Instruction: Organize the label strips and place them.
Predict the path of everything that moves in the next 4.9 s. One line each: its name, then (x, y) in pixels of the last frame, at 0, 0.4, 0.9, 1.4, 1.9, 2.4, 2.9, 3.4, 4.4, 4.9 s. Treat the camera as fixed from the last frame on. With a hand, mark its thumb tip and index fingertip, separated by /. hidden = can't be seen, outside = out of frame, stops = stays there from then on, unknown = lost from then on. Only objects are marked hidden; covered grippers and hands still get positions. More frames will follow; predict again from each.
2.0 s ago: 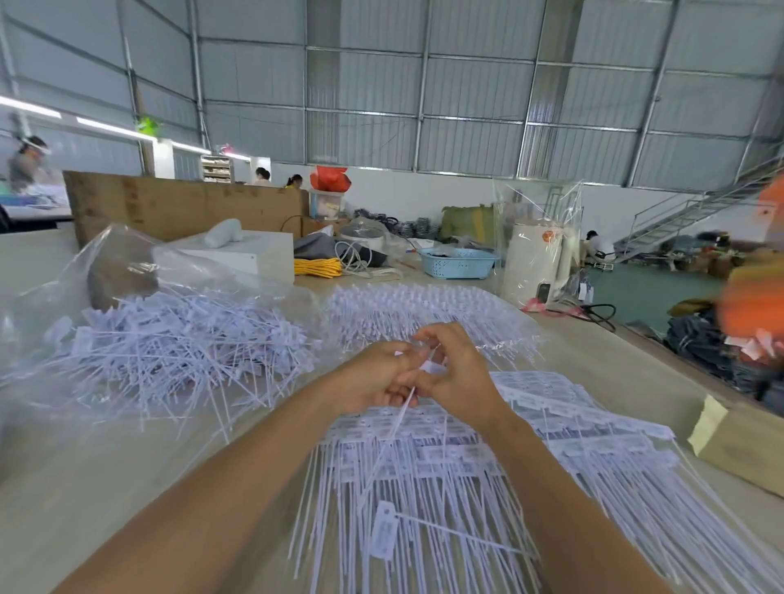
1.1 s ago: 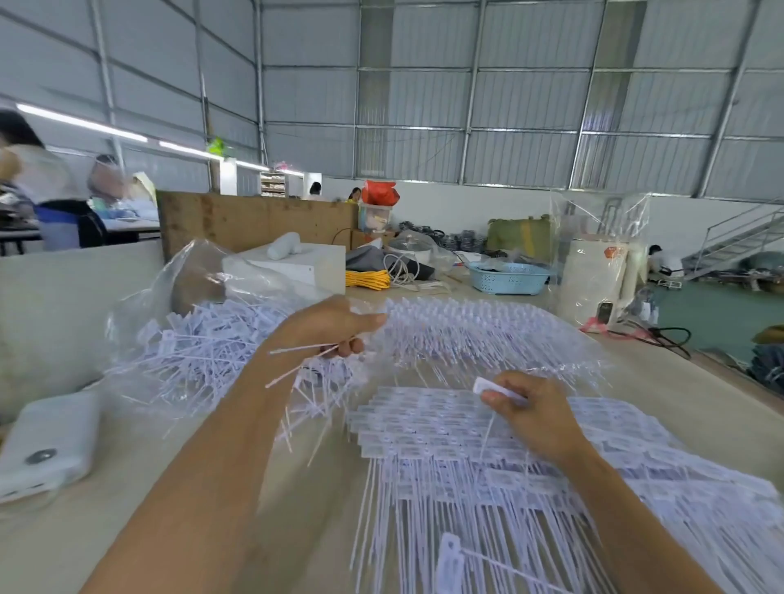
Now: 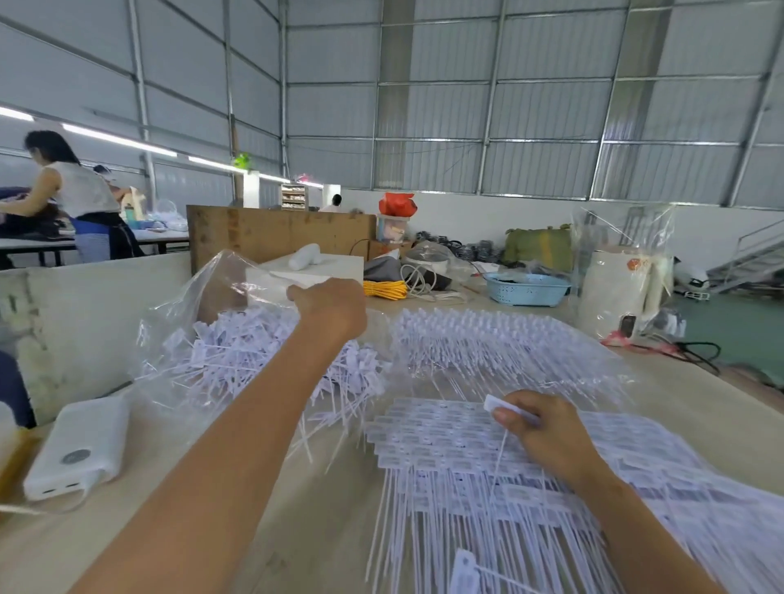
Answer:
white label tie strip: (619, 463) (638, 455) (634, 448) (628, 419) (630, 420) (629, 427) (642, 420) (639, 413) (653, 439) (650, 434)
bunch of white label ties: hidden hidden (461, 440) (497, 411) (507, 414) (494, 424) (496, 417) (501, 441) (354, 377) (351, 324)
left hand: (355, 308)/(345, 314) (526, 389)/(513, 420) (503, 392)/(502, 411) (498, 338)/(517, 382) (529, 372)/(531, 388) (524, 390)/(518, 407) (522, 364)/(529, 384) (547, 385)/(539, 399) (393, 356)/(384, 360) (351, 352)/(359, 312)
right hand: (494, 410)/(505, 425) (511, 415)/(505, 386) (511, 406)/(525, 419) (511, 380)/(513, 384) (528, 397)/(532, 396) (520, 417)/(516, 412) (529, 394)/(534, 389) (529, 410)/(538, 389) (556, 419)/(557, 426) (555, 416)/(570, 421)

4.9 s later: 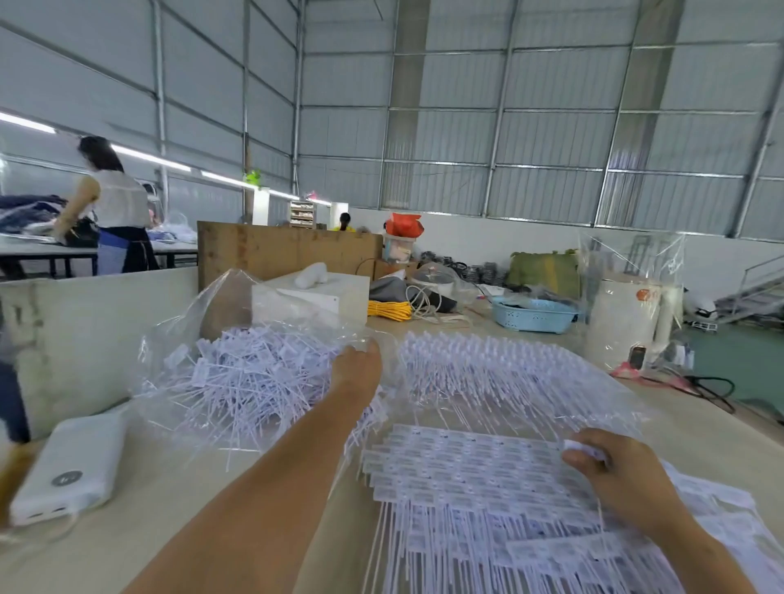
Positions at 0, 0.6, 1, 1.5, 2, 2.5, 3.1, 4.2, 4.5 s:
white label tie strip: (668, 480) (665, 479) (675, 482) (755, 352) (606, 482) (535, 445) (515, 436) (505, 428) (502, 429)
bunch of white label ties: hidden hidden hidden hidden hidden hidden hidden (475, 466) (449, 457)
left hand: (354, 375)/(364, 334) (386, 382)/(386, 377) (573, 501)/(552, 504) (572, 588)/(573, 505) (517, 399)/(524, 460) (517, 418)/(512, 436) (512, 409)/(505, 433) (512, 377)/(519, 430) (480, 402)/(482, 416)
right hand: (565, 454)/(582, 461) (564, 448)/(574, 462) (564, 444)/(568, 441) (617, 322)/(612, 314) (500, 438)/(501, 412) (522, 442)/(538, 465) (505, 431)/(502, 443) (510, 423)/(512, 404) (507, 431)/(509, 419)

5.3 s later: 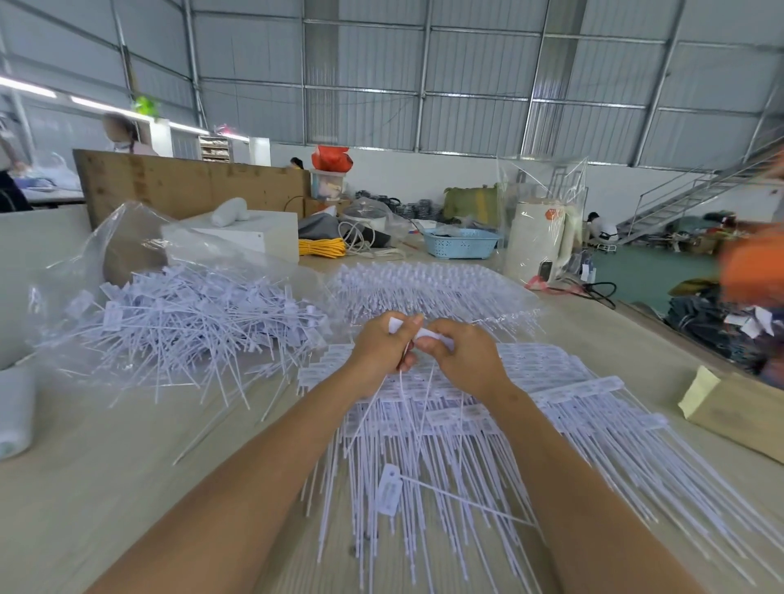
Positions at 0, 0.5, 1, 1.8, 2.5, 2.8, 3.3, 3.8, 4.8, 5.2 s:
white label tie strip: (431, 337) (432, 336) (515, 306) (545, 221) (430, 332) (429, 338) (535, 291) (415, 325) (447, 341) (447, 340)
bunch of white label ties: (392, 370) (388, 374) (334, 363) (381, 339) (389, 361) (385, 378) (328, 358) (373, 376) hidden hidden
left hand: (420, 312)/(416, 330) (420, 313)/(416, 333) (367, 314)/(364, 328) (403, 294)/(411, 306) (420, 306)/(422, 323) (426, 311)/(423, 330) (354, 294)/(353, 304) (398, 270)/(418, 320) (202, 285)/(211, 293) (131, 288)/(136, 290)
right hand: (419, 334)/(424, 336) (419, 334)/(428, 332) (497, 295)/(499, 312) (546, 237)/(530, 217) (419, 337)/(427, 350) (418, 340)/(418, 352) (517, 285)/(526, 310) (403, 329)/(402, 346) (418, 339)/(422, 339) (415, 341)/(417, 340)

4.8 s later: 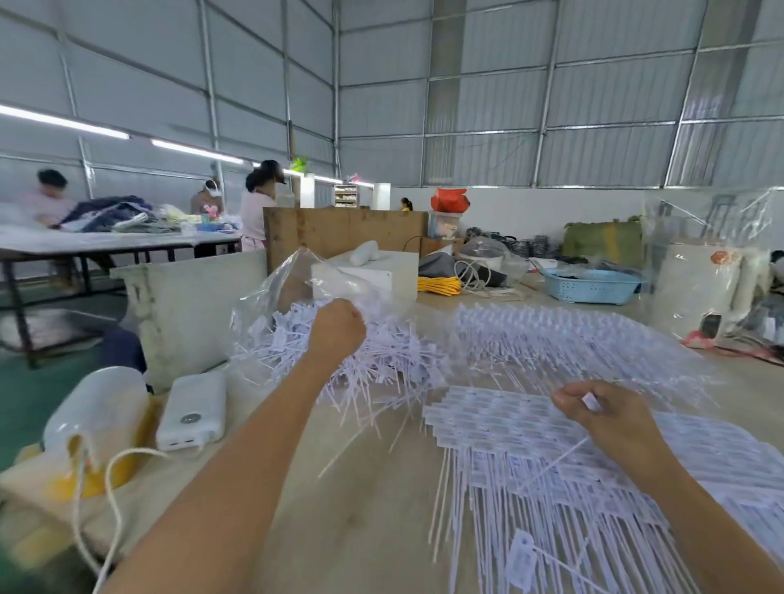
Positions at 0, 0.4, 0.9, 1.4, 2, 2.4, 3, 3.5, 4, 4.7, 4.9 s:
white label tie strip: (590, 402) (590, 401) (570, 404) (585, 407) (569, 402) (582, 406) (606, 404) (592, 378) hidden hidden hidden
single white label tie: (521, 558) (521, 558) (521, 558) (521, 558) (521, 558) (521, 558) (521, 558) (521, 558) (521, 558) (556, 368) (564, 331)
bunch of white label ties: hidden hidden hidden hidden hidden (541, 388) (541, 391) (537, 430) (499, 334) (503, 358) (531, 348)
left hand: (349, 320)/(354, 327) (295, 318)/(297, 319) (359, 326)/(356, 323) (598, 385)/(563, 425) (567, 381)/(562, 405) (559, 376)/(555, 398) (544, 343)/(553, 376) (593, 378)/(561, 362) (505, 335)/(519, 341) (506, 370)/(522, 369) (532, 358)/(551, 359)
right hand: (554, 395)/(557, 395) (551, 396)/(553, 395) (534, 396)/(557, 416) (552, 421)/(570, 360) (570, 410)/(573, 424) (565, 404)/(569, 416) (589, 372)/(592, 377) (573, 374)/(567, 379) (561, 381)/(551, 380) (568, 374)/(571, 372) (548, 374)/(553, 382)

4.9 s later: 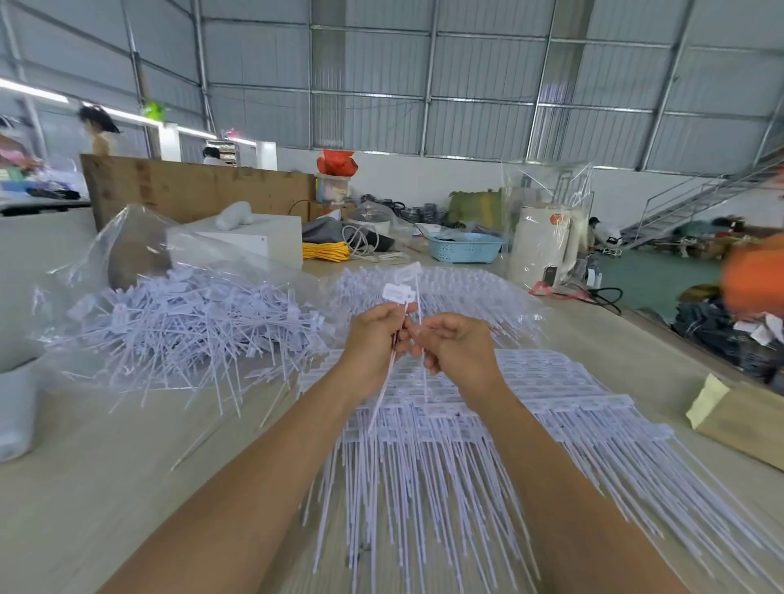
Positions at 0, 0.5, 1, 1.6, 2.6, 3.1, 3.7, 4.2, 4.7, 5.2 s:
white label tie strip: (539, 405) (539, 405) (539, 405) (539, 405) (539, 405) (539, 399) (527, 351) (512, 373) (517, 380) (511, 362)
single white label tie: (414, 282) (410, 291) (318, 282) hidden hidden hidden hidden hidden hidden hidden
bunch of white label ties: (398, 304) (393, 302) (322, 288) hidden hidden hidden hidden hidden hidden hidden
left hand: (399, 313)/(415, 312) (417, 318)/(413, 336) (313, 298)/(318, 304) (284, 323)/(275, 310) (461, 405)/(448, 402) (461, 387)/(446, 400) (402, 318)/(412, 331) (410, 328)/(416, 347) (415, 326)/(418, 350) (414, 341)/(411, 357)
right hand: (412, 326)/(415, 333) (400, 347)/(405, 358) (393, 349)/(385, 342) (406, 359)/(395, 366) (452, 363)/(451, 368) (486, 417)/(479, 401) (429, 344)/(426, 341) (425, 348)/(426, 358) (421, 348)/(424, 362) (419, 351)/(421, 350)

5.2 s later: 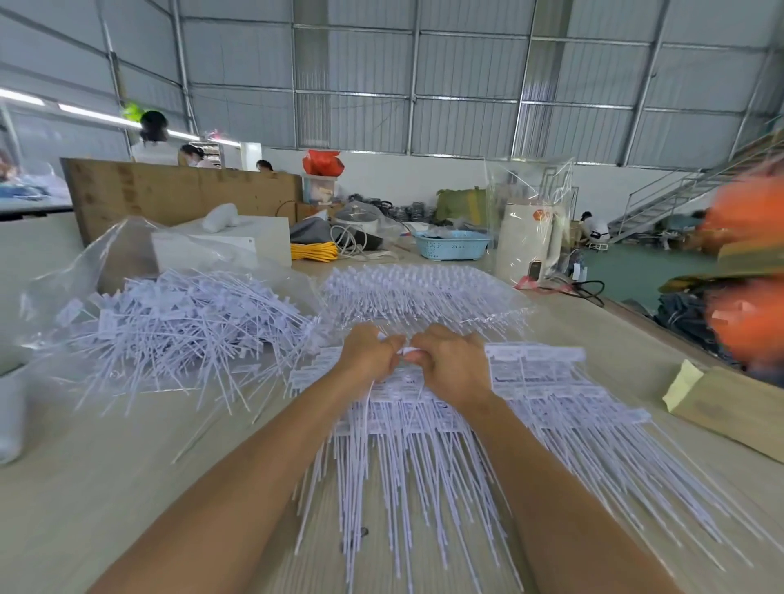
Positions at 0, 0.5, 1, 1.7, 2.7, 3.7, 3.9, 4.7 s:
white label tie strip: (492, 353) (492, 340) (492, 326) (498, 341) (558, 351) (488, 369) (468, 361) (451, 352)
bunch of white label ties: (371, 382) (354, 371) (396, 357) (400, 357) (381, 354) (371, 365) (374, 363) (368, 378)
left hand: (401, 336)/(398, 352) (388, 350)/(385, 355) (384, 280)/(420, 314) (408, 313)/(415, 326) (416, 314)/(420, 333) (398, 309)/(409, 336) (401, 314)/(400, 334) (397, 328)/(400, 342)
right hand: (406, 346)/(408, 346) (405, 337)/(415, 341) (399, 312)/(406, 305) (412, 331)/(423, 336) (474, 311)/(488, 323) (373, 346)/(383, 303) (391, 340)/(390, 355) (400, 340)/(392, 337)

